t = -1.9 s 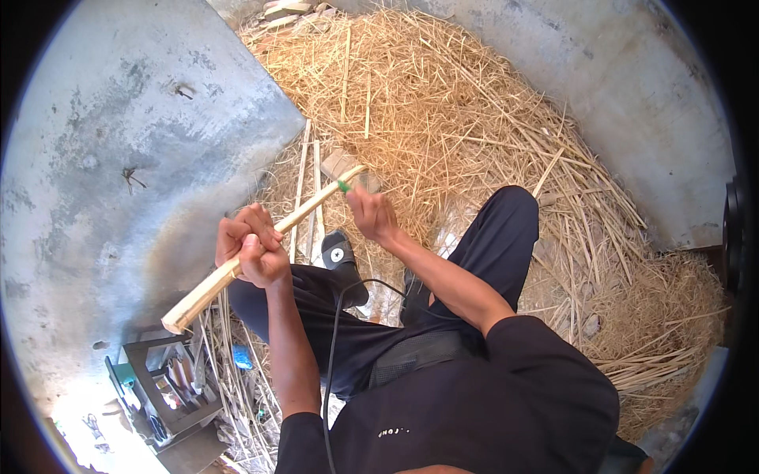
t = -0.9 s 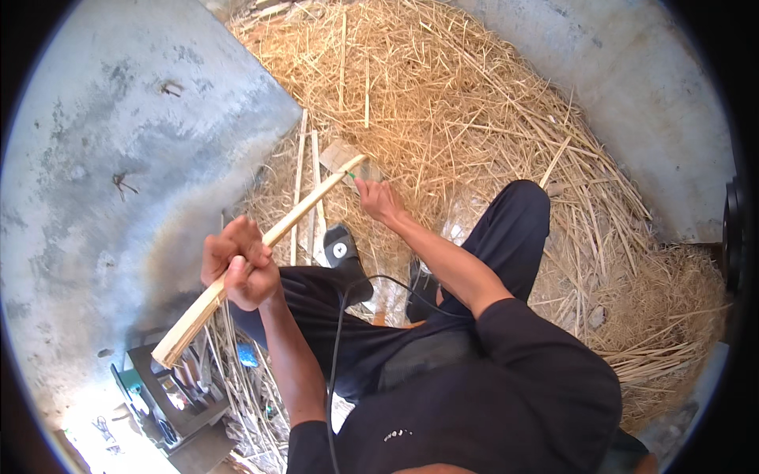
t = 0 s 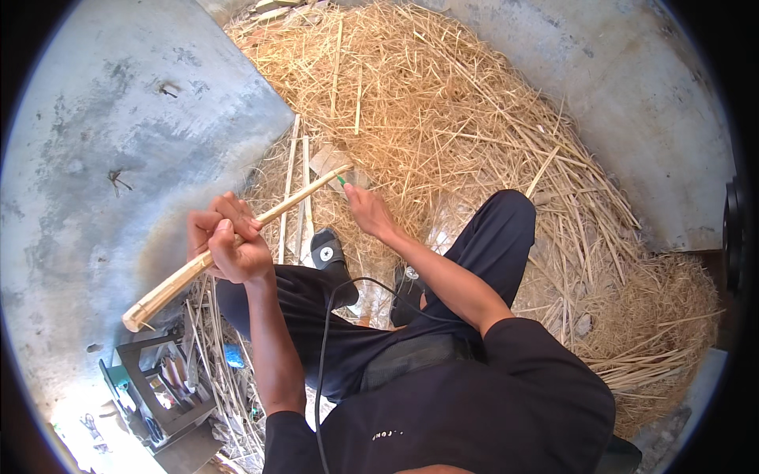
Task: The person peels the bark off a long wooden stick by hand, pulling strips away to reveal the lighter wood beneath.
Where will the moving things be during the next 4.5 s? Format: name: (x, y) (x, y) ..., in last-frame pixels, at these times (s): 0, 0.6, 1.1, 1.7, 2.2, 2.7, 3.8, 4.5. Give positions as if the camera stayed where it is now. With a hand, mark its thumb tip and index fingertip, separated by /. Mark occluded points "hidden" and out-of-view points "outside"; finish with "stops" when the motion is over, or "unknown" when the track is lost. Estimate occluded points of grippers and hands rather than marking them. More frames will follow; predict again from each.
long pale wooden stick: (266, 218) (264, 217) (245, 240) (255, 231) (251, 229) (248, 242) (269, 248) (261, 249)
green-handled knife: (342, 181) (340, 189) (339, 194) (350, 192) (344, 196) (337, 202) (317, 222) (337, 208)
left hand: (224, 225)/(228, 232) (231, 228)/(234, 235) (213, 248)/(214, 253) (216, 238)/(215, 243) (210, 242)/(210, 247) (220, 260)/(217, 264) (243, 260)/(242, 264) (239, 256)/(239, 263)
right hand: (348, 185)/(356, 203) (369, 207)/(375, 214) (345, 192)/(354, 205) (351, 193)/(361, 206) (368, 205)/(373, 206) (345, 210)/(356, 233) (336, 218)/(341, 230) (345, 218)/(356, 234)

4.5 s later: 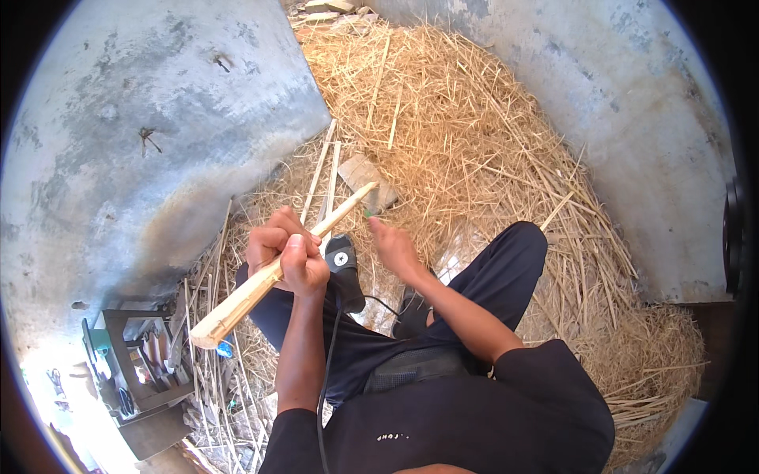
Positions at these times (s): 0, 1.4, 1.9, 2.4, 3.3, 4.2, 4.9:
green-handled knife: (366, 213) (357, 219) (353, 210) (340, 220) (361, 220) (359, 213) (353, 209)
right hand: (375, 224)/(380, 242) (371, 223)/(372, 242) (366, 227)/(375, 245) (352, 230)/(358, 242) (373, 231)/(376, 244) (369, 223)/(376, 239) (366, 217)/(370, 233)

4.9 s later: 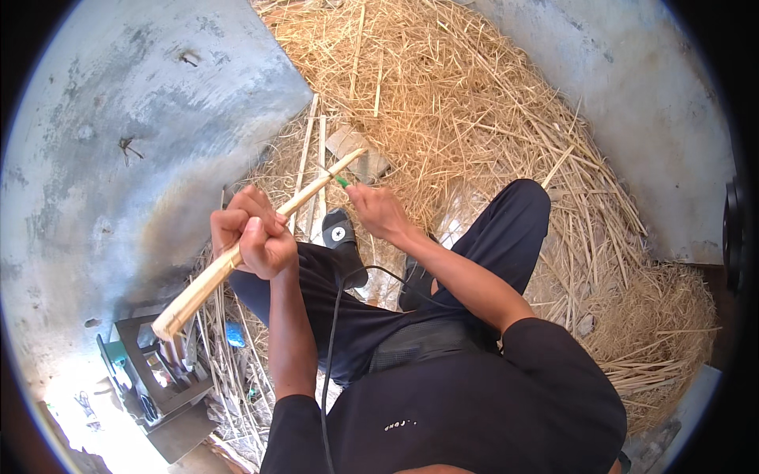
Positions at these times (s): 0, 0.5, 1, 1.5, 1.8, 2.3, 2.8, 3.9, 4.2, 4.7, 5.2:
green-handled knife: (342, 181) (358, 186) (348, 193) (355, 179) (359, 172) (343, 191) (354, 176) (330, 196) (334, 192) (348, 179) (372, 184)
left hand: (253, 220)/(252, 225) (244, 219)/(247, 226) (277, 224)/(276, 229) (244, 221)/(245, 226) (248, 214)/(247, 221) (272, 244)/(268, 249) (261, 236)/(259, 241) (230, 222)/(243, 229) (236, 217)/(253, 233) (240, 222)/(248, 232) (263, 229)/(264, 236)
right hand: (356, 187)/(362, 204) (367, 193)/(373, 212) (360, 195)/(367, 213) (393, 199)/(388, 190) (367, 178)/(371, 200) (353, 193)/(363, 212) (361, 180)/(368, 202) (346, 197)/(351, 219) (347, 195)/(356, 216) (355, 189)/(363, 204) (377, 181)/(386, 200)

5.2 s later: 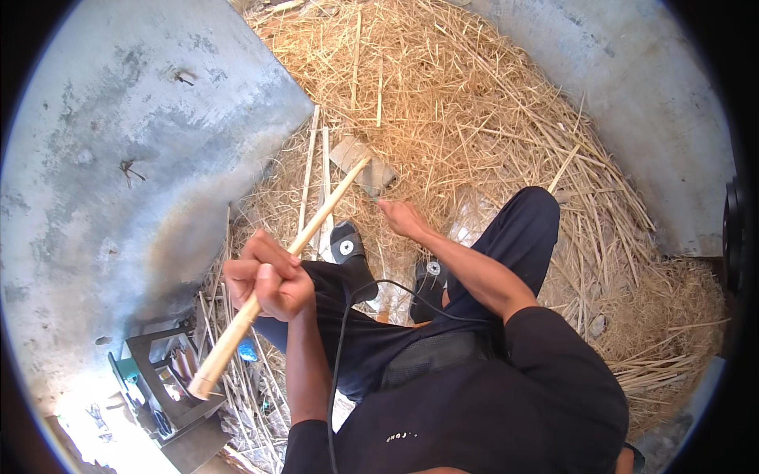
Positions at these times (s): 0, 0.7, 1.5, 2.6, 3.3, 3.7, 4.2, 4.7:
green-handled knife: (375, 198) (328, 210) (393, 196) (351, 208) (359, 188) (339, 203) (344, 201) (351, 191)
left hand: (267, 263)/(268, 269) (255, 257)/(257, 261) (296, 271)/(294, 276) (276, 269)/(276, 272) (277, 273)/(274, 274) (270, 268)/(268, 271) (274, 267)/(273, 268) (265, 258)/(268, 264)
right hand: (380, 195)/(390, 213) (342, 220)/(354, 224) (394, 198)/(404, 217) (360, 214)/(365, 226) (367, 191)/(378, 216) (350, 209)/(362, 222) (352, 209)/(368, 224) (360, 198)/(375, 212)

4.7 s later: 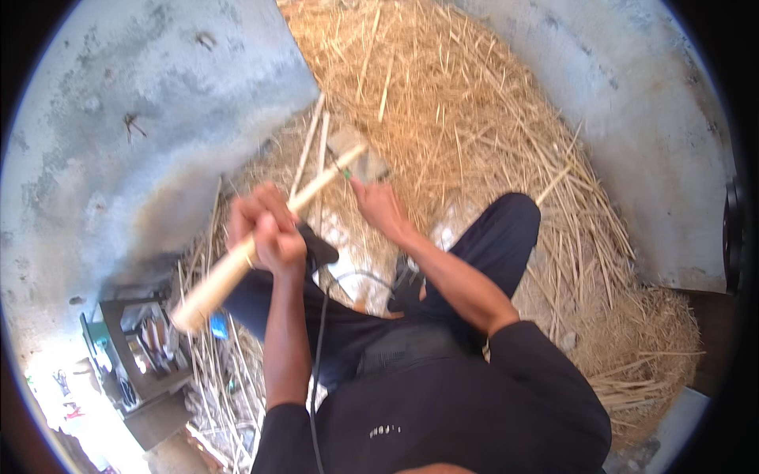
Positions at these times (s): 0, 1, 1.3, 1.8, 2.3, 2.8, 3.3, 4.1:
green-handled knife: (347, 174) (333, 171) (387, 173) (343, 174) (375, 175) (359, 167) (342, 170) (358, 174)
left hand: (267, 215)/(267, 223) (267, 205)/(266, 215) (286, 204)/(287, 215) (268, 205)/(272, 214) (270, 211)/(268, 219) (257, 212)/(259, 218) (261, 211)/(260, 219) (269, 209)/(264, 213)
right hand: (355, 182)/(367, 199) (341, 179)/(353, 194) (391, 172)/(400, 186) (355, 180)/(364, 196) (382, 179)/(386, 198) (365, 173)/(364, 191) (352, 177)/(355, 190) (362, 178)/(367, 200)

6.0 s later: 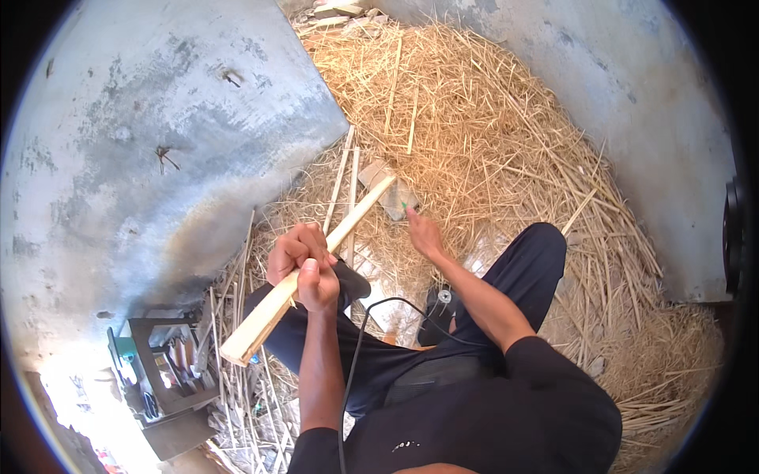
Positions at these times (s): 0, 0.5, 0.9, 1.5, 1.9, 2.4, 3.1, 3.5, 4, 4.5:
long pale wooden stick: (332, 242) (324, 243) (317, 241) (331, 231) (330, 240) (320, 235) (321, 240) stops
green-handled knife: (404, 205) (373, 196) (372, 194) (387, 194) (367, 204) (384, 202) (373, 205) (388, 196) (383, 207) (373, 213)
left hand: (313, 257)/(308, 260) (292, 250)/(295, 254) (281, 240)/(284, 246) (297, 239)/(300, 246) (299, 245)/(300, 252) (291, 245)/(291, 254) (290, 245)/(290, 254) (285, 253)/(286, 259) (290, 262)/(289, 264) (289, 256)/(288, 260)
right hand: (408, 212)/(410, 224) (384, 202)/(389, 221) (381, 201)/(388, 217) (389, 196)/(398, 212) (374, 210)/(382, 225) (394, 210)/(401, 226) (381, 213)/(384, 226) (394, 205)/(395, 219) (393, 210)/(393, 218) (379, 217)/(382, 228)

